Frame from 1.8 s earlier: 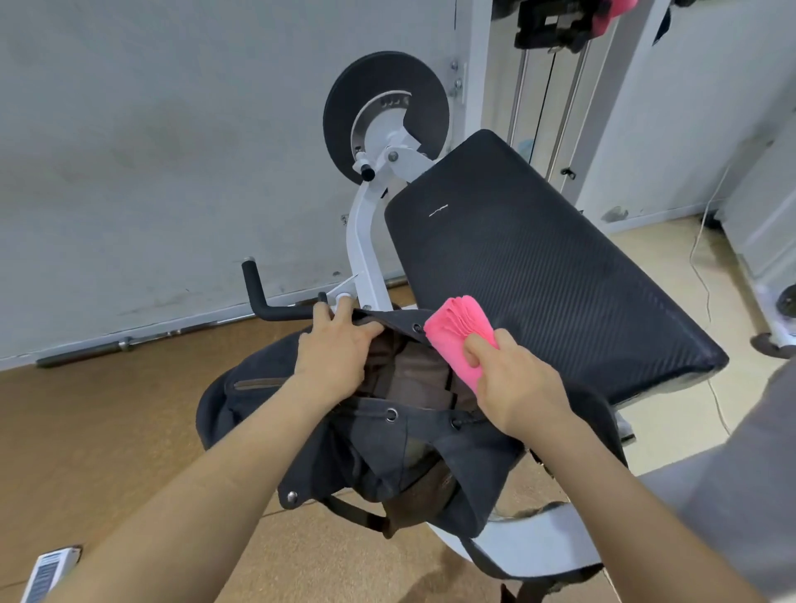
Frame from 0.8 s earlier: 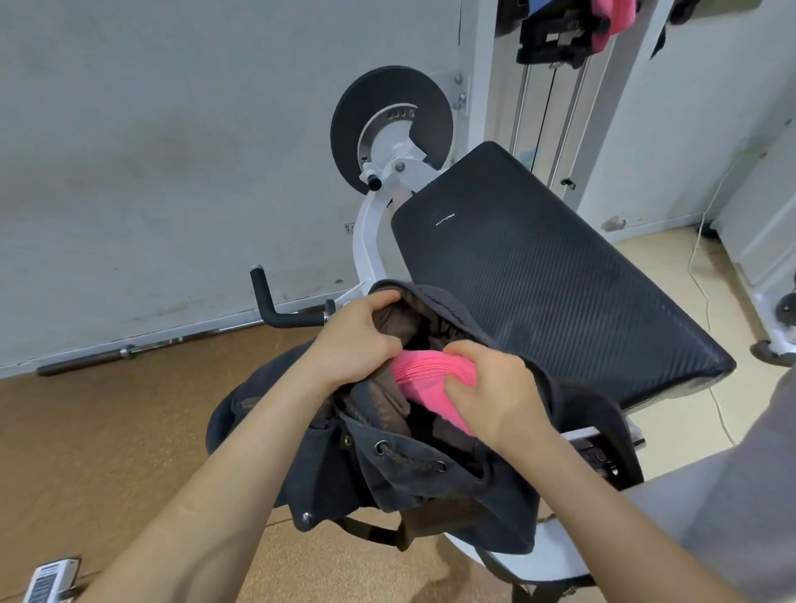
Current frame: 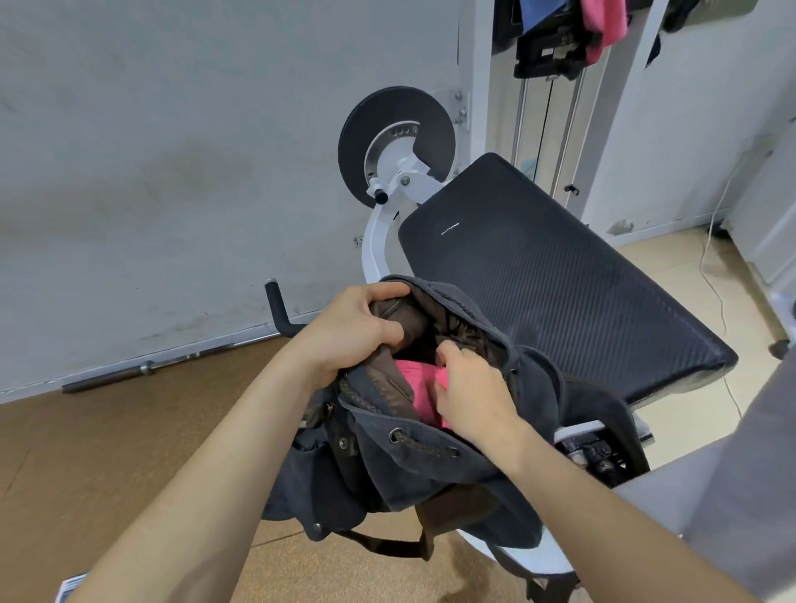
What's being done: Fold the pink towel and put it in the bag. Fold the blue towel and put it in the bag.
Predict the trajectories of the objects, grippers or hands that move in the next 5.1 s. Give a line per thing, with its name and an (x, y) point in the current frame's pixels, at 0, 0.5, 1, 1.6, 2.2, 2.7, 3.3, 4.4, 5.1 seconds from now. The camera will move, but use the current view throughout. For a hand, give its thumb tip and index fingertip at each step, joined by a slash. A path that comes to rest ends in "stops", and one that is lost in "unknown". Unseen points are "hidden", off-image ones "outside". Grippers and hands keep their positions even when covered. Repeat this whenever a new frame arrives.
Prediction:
pink towel: (423, 388) (418, 372) (414, 533) stops
dark canvas backpack: (398, 429) (396, 433) (387, 445) (417, 451) (456, 541) (448, 546) (420, 537) stops
blue towel: hidden hidden hidden hidden (429, 409) (429, 409) (425, 422) (343, 381) (138, 488)
left hand: (393, 342)/(410, 293) (407, 352)/(414, 303) (472, 470)/(481, 407) (301, 469)/(293, 434) outside/(332, 598) (389, 580)/(413, 549) (395, 403)/(402, 403) (301, 337)/(295, 353) (42, 368)/(42, 342)
right hand: (438, 380)/(434, 354) (451, 405)/(446, 394) (462, 371)/(483, 326) (416, 426)/(430, 400) (437, 578)/(434, 526) outside/(431, 558) (425, 428)/(430, 393) (334, 316)/(334, 328) (51, 379)/outside

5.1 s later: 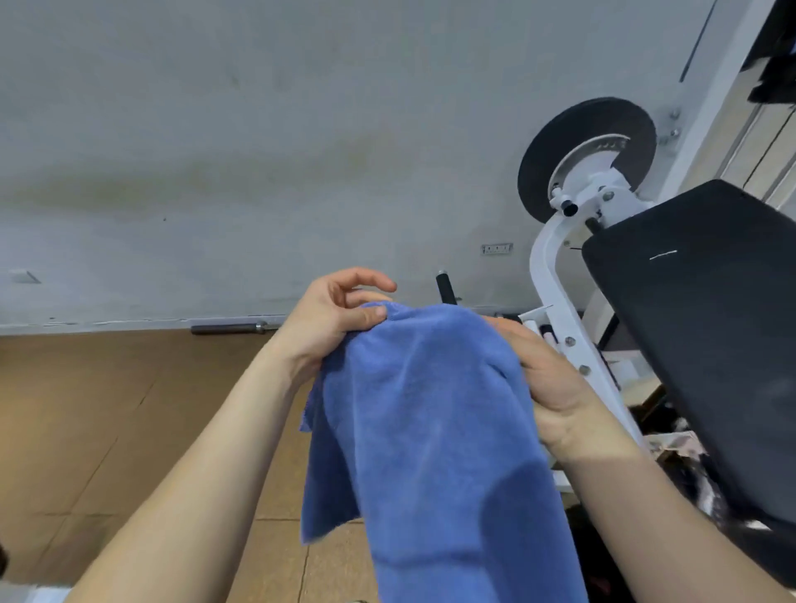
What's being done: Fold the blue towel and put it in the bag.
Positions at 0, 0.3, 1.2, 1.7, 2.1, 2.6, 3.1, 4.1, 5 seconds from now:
blue towel: (435, 454) (353, 362) (547, 341) (649, 321) (672, 331) (699, 326) (701, 326) (708, 300) (718, 297)
left hand: (387, 315)/(391, 291) (305, 304)/(297, 304) (476, 211)/(471, 219) (640, 185)/(647, 186) (684, 242)/(697, 238) (720, 217)/(716, 218) (696, 199)/(700, 195) (777, 439)/(772, 430) (760, 448)/(782, 433)
right hand: (458, 331)/(425, 334) (351, 315)/(360, 313) (652, 329)/(643, 348) outside outside outside outside outside outside

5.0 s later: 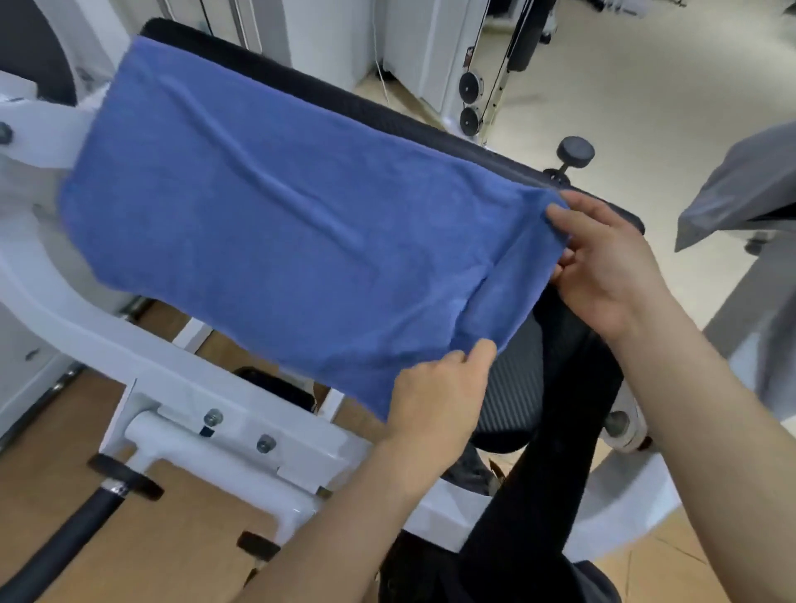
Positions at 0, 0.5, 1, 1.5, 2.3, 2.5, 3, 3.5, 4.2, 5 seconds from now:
blue towel: (305, 224) (369, 245) (388, 260) (371, 257) (349, 216) (337, 222) (345, 221) (371, 218) (360, 213) (239, 167)
left hand: (461, 389)/(468, 372) (508, 433)/(536, 349) (337, 226)/(345, 222) (189, 51)/(172, 61) (403, 192)/(406, 177) (497, 278)/(493, 277) (549, 347)/(525, 331) (513, 361)/(523, 337) (365, 279)/(372, 278) (328, 235)/(313, 232)
right hand: (545, 213)/(548, 194) (612, 224)/(605, 186) (509, 175)/(496, 152) (451, 159)/(461, 165) (497, 131)/(500, 136) (552, 191)/(564, 176) (566, 201)/(577, 200) (607, 181)/(632, 157) (479, 134)/(469, 114) (331, 108)/(326, 84)

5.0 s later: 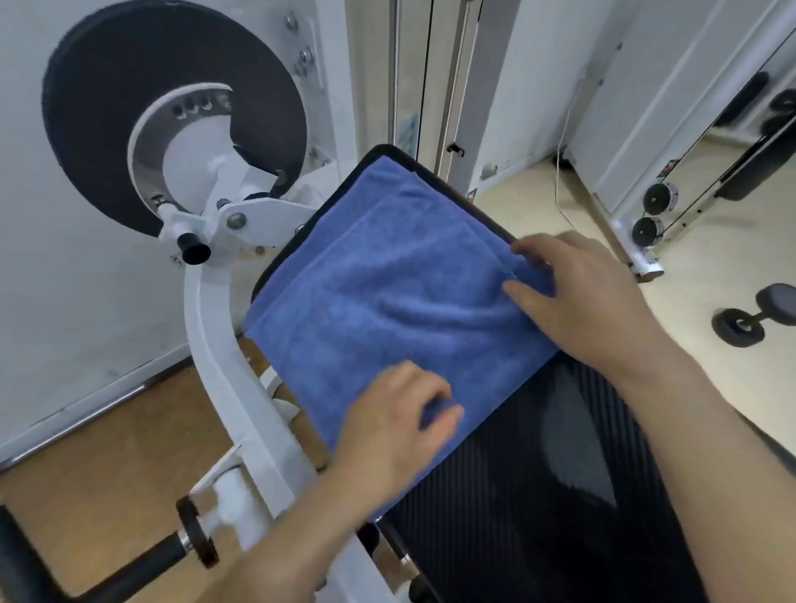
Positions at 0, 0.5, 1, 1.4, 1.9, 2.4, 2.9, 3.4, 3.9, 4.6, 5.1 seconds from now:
blue towel: (398, 311) (410, 323) (518, 477) (503, 476) (499, 464) (507, 455) (509, 451) (505, 452) (545, 436) (572, 424) (568, 428)
left hand: (458, 406)/(444, 396) (454, 459)/(464, 420) outside/(644, 601) (433, 339)/(430, 320) (429, 276)/(426, 278) (427, 271)/(432, 278) (438, 266)/(439, 267) (438, 270)/(433, 268) (487, 263)/(489, 258) (375, 421)/(367, 431) (376, 417)/(366, 428)
right hand: (511, 282)/(513, 252) (569, 304)/(597, 331) (724, 397)/(724, 405) (529, 337)/(531, 311) (529, 356)/(544, 343) (626, 400)/(686, 413) (690, 399)/(719, 425) (714, 437)/(710, 427) (717, 374)/(719, 320) (468, 442)/(482, 369) (477, 433)/(492, 375)

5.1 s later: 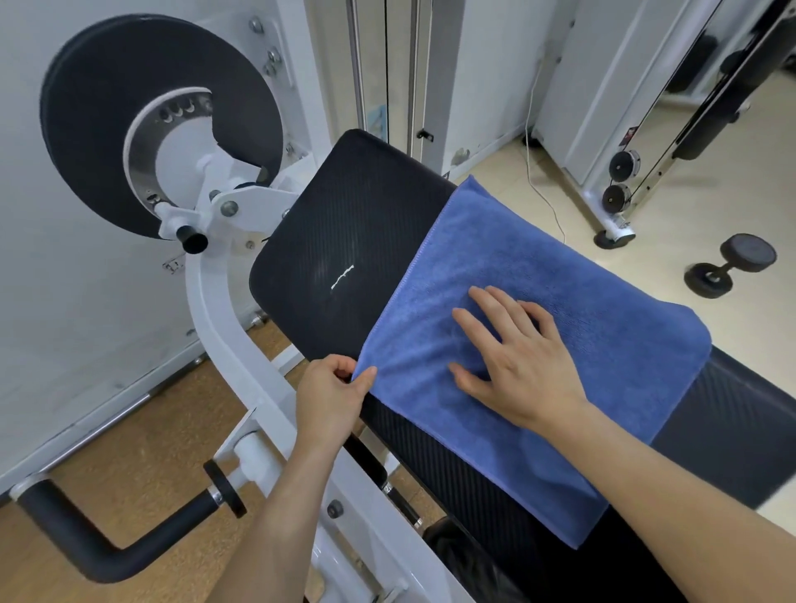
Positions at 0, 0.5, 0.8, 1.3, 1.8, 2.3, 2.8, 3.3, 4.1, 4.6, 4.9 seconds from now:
blue towel: (532, 348) (476, 348) (479, 339) (486, 334) (500, 354) (445, 321) (435, 317) (435, 317) (470, 269) (435, 292) (400, 311)
left hand: (372, 364)/(364, 374) (392, 373)/(387, 365) (529, 504)/(512, 468) (500, 492)/(505, 457) (502, 492)/(520, 501) (350, 365)/(359, 367) (327, 339)/(333, 349) (349, 362)/(342, 366) (377, 293)/(372, 287) (338, 334)/(327, 299) (312, 358)/(287, 313)
right hand: (457, 361)/(466, 313) (621, 323)/(626, 279) (636, 325)/(662, 299) (669, 320)/(678, 321) (677, 317)/(662, 307) (500, 181)/(501, 183) (496, 201)/(496, 193) (485, 188)/(501, 196) (486, 233)/(484, 206) (422, 306)/(421, 254) (382, 353)/(384, 315)

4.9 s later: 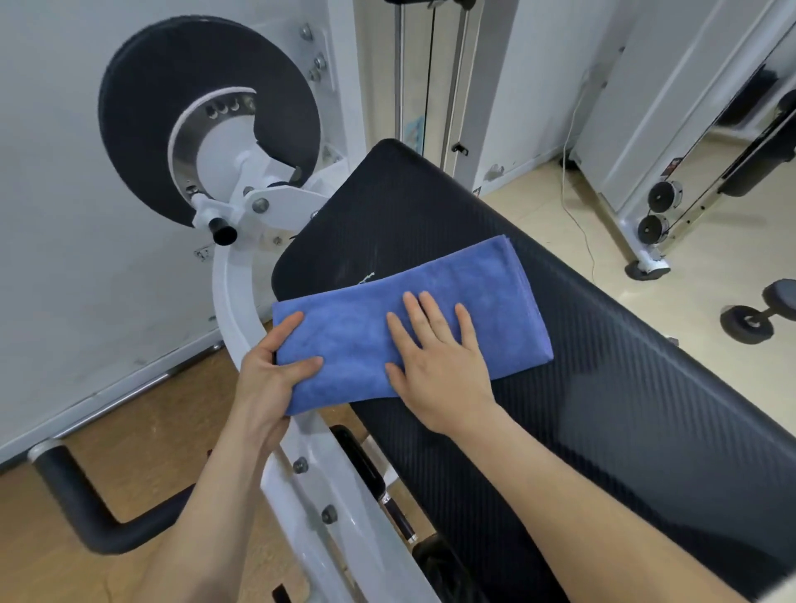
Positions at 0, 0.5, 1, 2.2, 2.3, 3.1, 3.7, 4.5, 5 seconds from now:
blue towel: (417, 323) (456, 305) (455, 302) (469, 387) (474, 393) (466, 341) (451, 421) (454, 397) (448, 398)
left hand: (324, 360)/(305, 313) (478, 346)/(452, 237) (453, 378)/(452, 333) (484, 332)/(442, 268) (480, 327)/(469, 306) (460, 411)/(458, 362) (442, 480)/(453, 448) (424, 422)/(437, 405) (426, 404)/(414, 359)
right hand: (393, 364)/(400, 325) (460, 290)/(460, 303) (501, 281)/(503, 288) (477, 357)/(477, 350) (484, 363)/(480, 334) (517, 399)/(500, 384) (468, 418)/(474, 384) (473, 413)/(486, 401) (489, 385)/(504, 415)

